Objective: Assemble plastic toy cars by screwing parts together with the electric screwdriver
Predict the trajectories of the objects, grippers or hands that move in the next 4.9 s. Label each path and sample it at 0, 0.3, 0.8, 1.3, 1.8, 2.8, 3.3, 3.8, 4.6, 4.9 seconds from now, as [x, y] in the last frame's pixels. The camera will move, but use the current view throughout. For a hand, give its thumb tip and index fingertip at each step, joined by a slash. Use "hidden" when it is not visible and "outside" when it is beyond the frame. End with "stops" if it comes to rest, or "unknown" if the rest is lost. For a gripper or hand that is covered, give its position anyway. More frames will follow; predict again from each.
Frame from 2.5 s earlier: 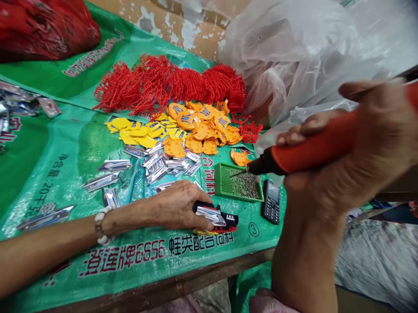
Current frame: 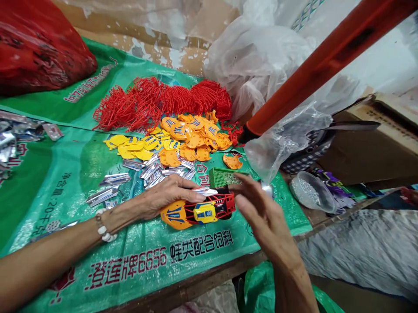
black and orange toy car: [198, 210] [197, 207] [186, 215] [170, 216] [157, 229] [160, 232] hidden hidden [159, 229] [158, 228]
left hand: [206, 201]/[209, 201] [208, 188]/[208, 195] [201, 213]/[196, 174] [168, 222]/[158, 175] [145, 241]/[144, 203] [160, 261]/[161, 214] unknown
right hand: [231, 194]/[231, 174] [223, 194]/[220, 183] [218, 186]/[214, 185] [174, 244]/[175, 205] [173, 242]/[169, 208] [168, 190]/[165, 188] [4, 203]/outside outside [189, 241]/[171, 229] [180, 239]/[169, 232]

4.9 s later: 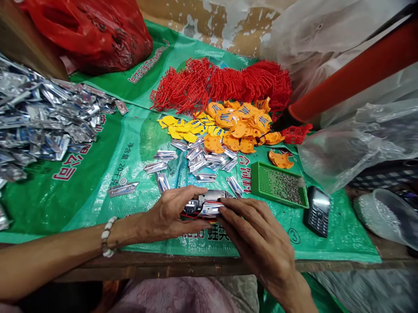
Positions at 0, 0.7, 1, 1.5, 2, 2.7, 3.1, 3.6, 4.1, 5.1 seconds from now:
black and orange toy car: [206, 206] [206, 206] [210, 205] [214, 204] [216, 205] [220, 204] [222, 206] [218, 201] [214, 206] [216, 210]
silver side panel: [210, 209] [207, 208] [211, 205] [214, 206] [219, 206] [221, 209] [224, 210] [220, 204] [213, 208] [216, 210]
left hand: [211, 224]/[211, 195] [211, 226]/[210, 196] [206, 207]/[213, 193] [208, 204]/[211, 201] [212, 208]/[214, 202] [204, 218]/[217, 211] [210, 219]/[214, 219] [213, 203]/[220, 201] [216, 212]/[219, 198] [215, 213]/[211, 212]
right hand: [225, 221]/[218, 212] [222, 218]/[214, 208] [219, 215]/[219, 206] [224, 218]/[232, 197] [225, 219]/[234, 198] [224, 219]/[232, 198] [224, 218]/[232, 200] [225, 215]/[232, 196] [221, 216]/[222, 202] [218, 219]/[216, 204]

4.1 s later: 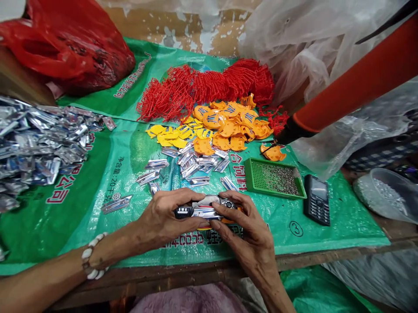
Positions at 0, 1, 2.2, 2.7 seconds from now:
black and orange toy car: [206, 210] [209, 213] [241, 214] [239, 209]
silver side panel: [205, 212] [209, 213] [239, 213] [238, 212]
left hand: [208, 216]/[210, 201] [207, 216]/[204, 216] [237, 215]/[240, 207] [238, 217]/[238, 216]
right hand: [215, 219]/[212, 205] [212, 222]/[208, 208] [363, 123]/outside unknown

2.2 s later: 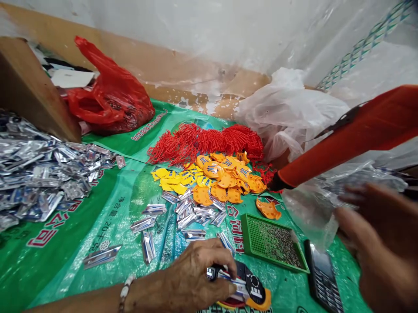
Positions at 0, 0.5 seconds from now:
red electric screwdriver: [353, 135] [385, 155]
left hand: [234, 290]/[237, 278] [234, 294]/[234, 291]
right hand: [331, 209]/[365, 188] [372, 143]/[400, 141]

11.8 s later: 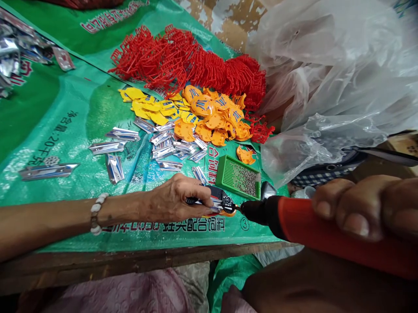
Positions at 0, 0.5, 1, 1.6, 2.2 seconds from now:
red electric screwdriver: hidden hidden hidden outside [397, 126]

